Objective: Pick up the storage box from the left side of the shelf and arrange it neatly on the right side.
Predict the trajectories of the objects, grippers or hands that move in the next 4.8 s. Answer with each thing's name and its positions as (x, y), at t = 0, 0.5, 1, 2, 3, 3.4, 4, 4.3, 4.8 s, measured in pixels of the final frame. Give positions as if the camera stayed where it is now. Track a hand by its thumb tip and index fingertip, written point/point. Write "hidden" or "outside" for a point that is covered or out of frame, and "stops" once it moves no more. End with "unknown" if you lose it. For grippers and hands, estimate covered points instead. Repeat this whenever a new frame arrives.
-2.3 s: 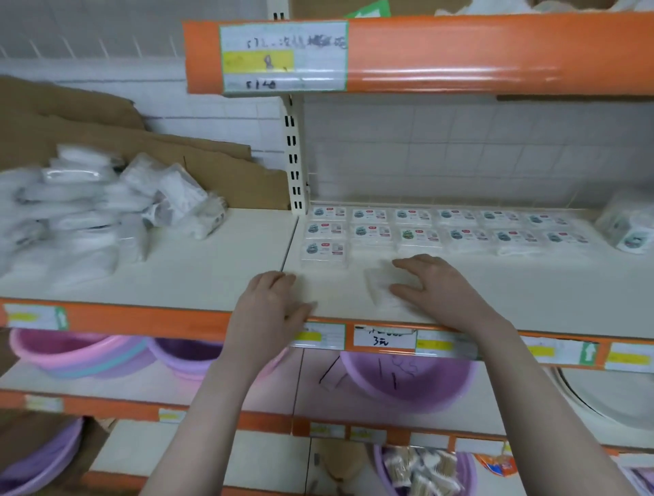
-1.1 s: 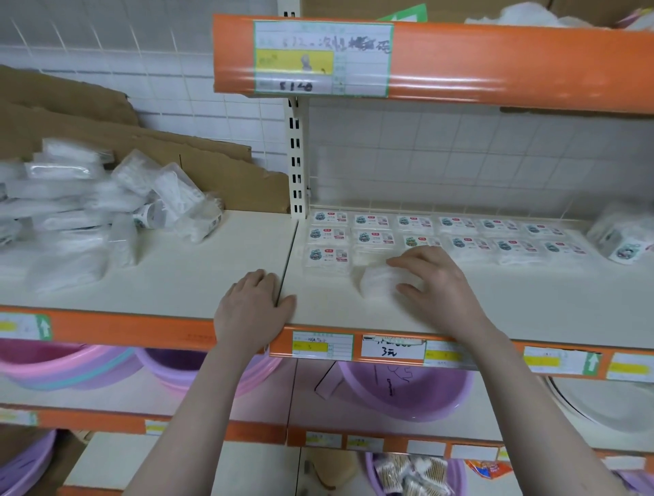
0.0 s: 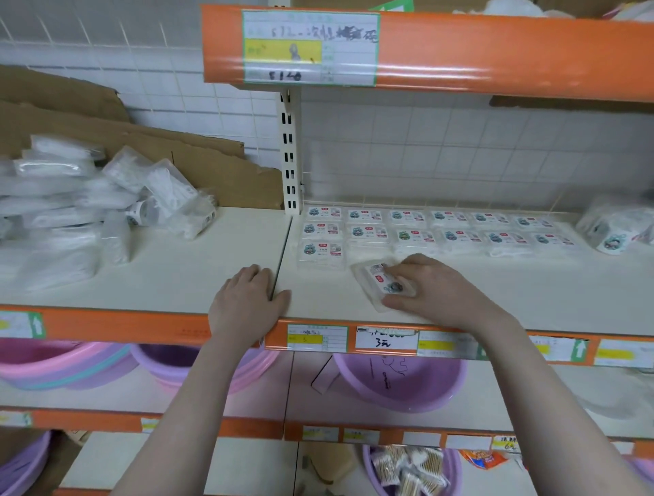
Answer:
clear plastic floss box: (380, 283) (383, 284) (373, 281) (367, 257) (377, 256) stops
clear plastic floss box: (171, 186) (171, 186) (171, 186) (171, 186) (171, 186) (171, 186) (164, 180) (160, 176) (160, 169)
clear plastic floss box: (54, 168) (54, 168) (54, 168) (54, 168) (54, 168) (54, 168) (54, 168) (54, 168) (68, 170)
left hand: (284, 285)/(268, 289) (287, 284)/(277, 271) (287, 284)/(277, 271) (287, 284)/(277, 269) (92, 268)/(81, 256) (64, 248)/(50, 224) (48, 227)/(26, 200) (31, 193)/(26, 178) (65, 166)/(64, 154)
right hand: (381, 296)/(380, 267) (386, 304)/(368, 267) (369, 289)/(377, 268) (383, 284)/(382, 272) (211, 251)/(222, 231) (166, 204)/(184, 187) (157, 196)/(176, 170) (153, 191)/(178, 163) (148, 186)/(176, 152)

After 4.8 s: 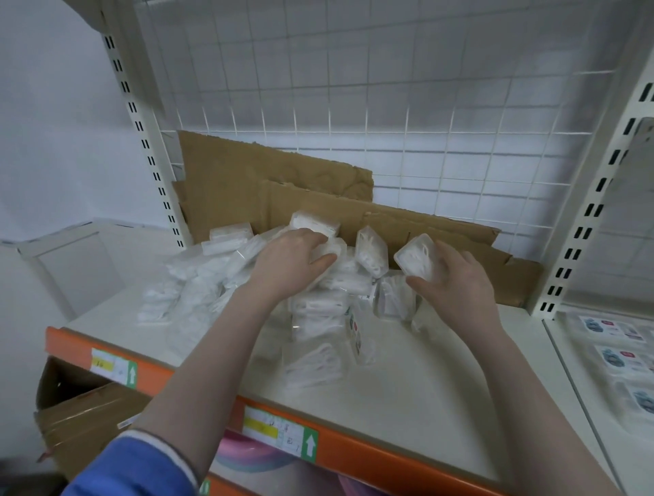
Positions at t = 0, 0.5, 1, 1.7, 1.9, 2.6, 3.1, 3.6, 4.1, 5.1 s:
clear plastic floss box: (419, 259) (421, 265) (419, 263) (520, 345) (623, 399) outside outside outside outside outside
clear plastic floss box: (327, 252) (323, 248) (325, 250) (388, 299) (455, 345) outside outside outside outside outside
left hand: (335, 251)/(324, 235) (334, 254)/(322, 242) (335, 258)/(325, 230) (395, 323)/(402, 272) (480, 389)/(471, 323) outside outside outside outside outside
right hand: (407, 278)/(435, 240) (412, 283)/(436, 246) (411, 282)/(435, 244) (514, 369)/(538, 316) (617, 436)/(647, 372) outside outside outside outside outside

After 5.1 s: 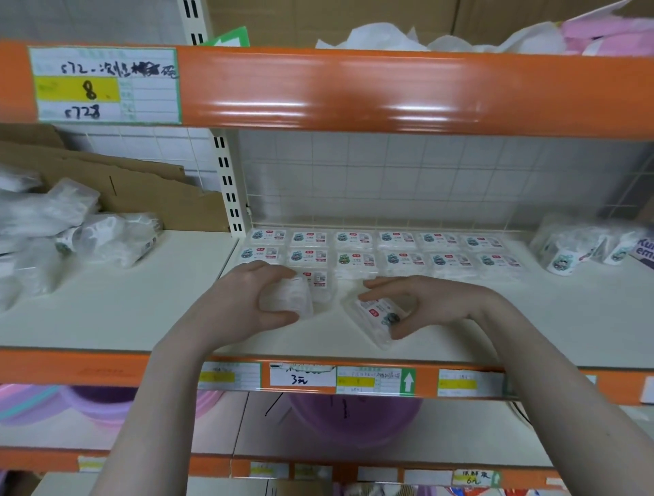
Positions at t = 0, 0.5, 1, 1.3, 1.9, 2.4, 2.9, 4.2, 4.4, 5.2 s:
clear plastic floss box: (378, 317) (371, 310) (361, 298) (354, 289) (362, 288) stops
clear plastic floss box: (287, 296) (285, 291) (281, 289) (276, 289) (297, 302) (421, 318) (446, 319) (438, 313) (429, 296) (444, 309)
left hand: (297, 316)/(297, 272) (298, 314)/(294, 269) (292, 311)/(294, 265) (285, 312)/(289, 266) (304, 328)/(313, 278) (446, 337)/(441, 285) (464, 338)/(453, 294) (362, 302)/(335, 295) stops
right hand: (386, 335)/(356, 296) (366, 312)/(388, 299) (360, 307)/(366, 285) (353, 295)/(358, 277) (387, 309)/(399, 292) (496, 322)/(505, 307) (512, 318)/(507, 309) (442, 325)/(433, 295) (448, 303)/(435, 280) (441, 325)/(445, 295)

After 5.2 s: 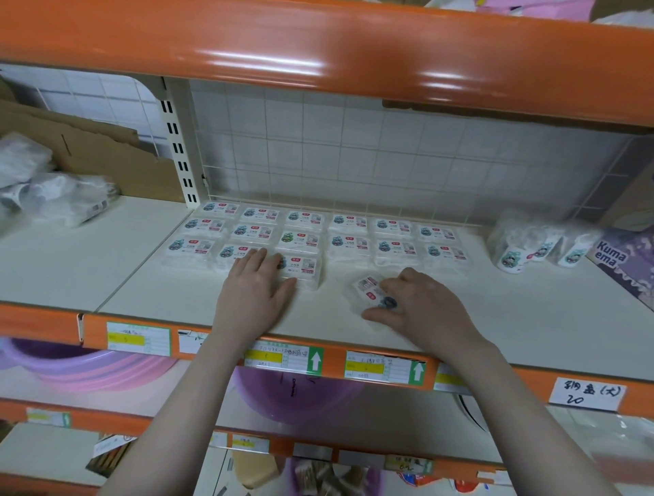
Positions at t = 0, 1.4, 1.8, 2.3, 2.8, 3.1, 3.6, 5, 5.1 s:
clear plastic floss box: (374, 294) (358, 283) (343, 272) (341, 268) stops
left hand: (293, 281)/(273, 267) (293, 280)/(273, 266) (293, 281)/(273, 270) (292, 286)/(271, 275) (245, 300)/(211, 289) (126, 325)/(101, 303) outside outside outside
right hand: (361, 308)/(377, 280) (362, 288)/(360, 266) (350, 277)/(350, 258) (350, 277)/(351, 254) (333, 314)/(343, 282) (246, 323)/(258, 286) (56, 337)/(63, 301) outside/(46, 158) outside/(43, 159)

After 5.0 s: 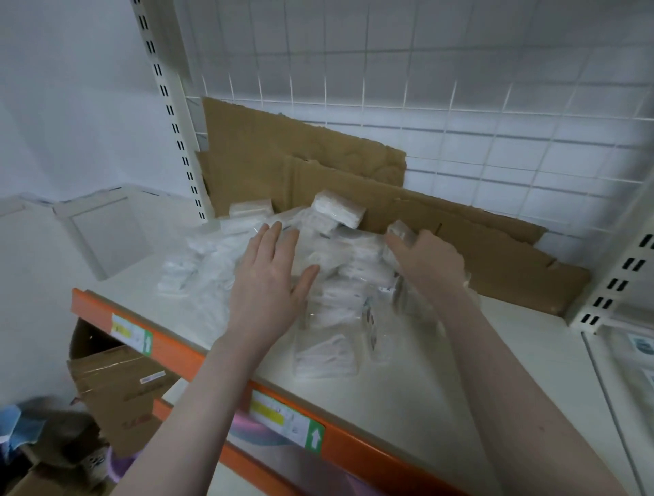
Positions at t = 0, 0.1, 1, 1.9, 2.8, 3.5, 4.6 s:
clear plastic floss box: (401, 241) (400, 241) (437, 275) (450, 282) outside outside outside
clear plastic floss box: (322, 254) (322, 254) (329, 252) (327, 250) (485, 463) outside outside
left hand: (315, 266)/(290, 242) (319, 264)/(295, 242) (326, 254)/(328, 234) (336, 271)/(321, 233) outside/(503, 407) outside outside
right hand: (387, 231)/(416, 247) (385, 233)/(414, 249) (437, 296)/(450, 255) (451, 308)/(469, 255) outside outside outside

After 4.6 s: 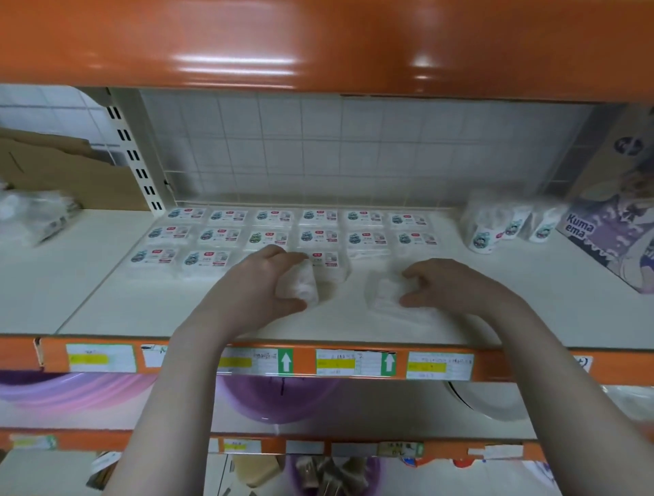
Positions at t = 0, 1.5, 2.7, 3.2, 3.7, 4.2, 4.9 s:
clear plastic floss box: (395, 295) (375, 278) (373, 264) stops
clear plastic floss box: (297, 283) (283, 270) (309, 282) (439, 298) (468, 298) (454, 298) (435, 278)
left hand: (307, 299)/(312, 248) (291, 287)/(293, 234) (320, 302)/(331, 247) (446, 318)/(450, 265) (479, 318)/(475, 268) (378, 285)/(362, 267) (353, 284)/(328, 270)
right hand: (395, 299)/(396, 268) (379, 287)/(367, 264) (411, 294)/(415, 280) (514, 307)/(513, 292) (536, 299)/(526, 280) (456, 290)/(450, 261) (455, 301)/(440, 275)

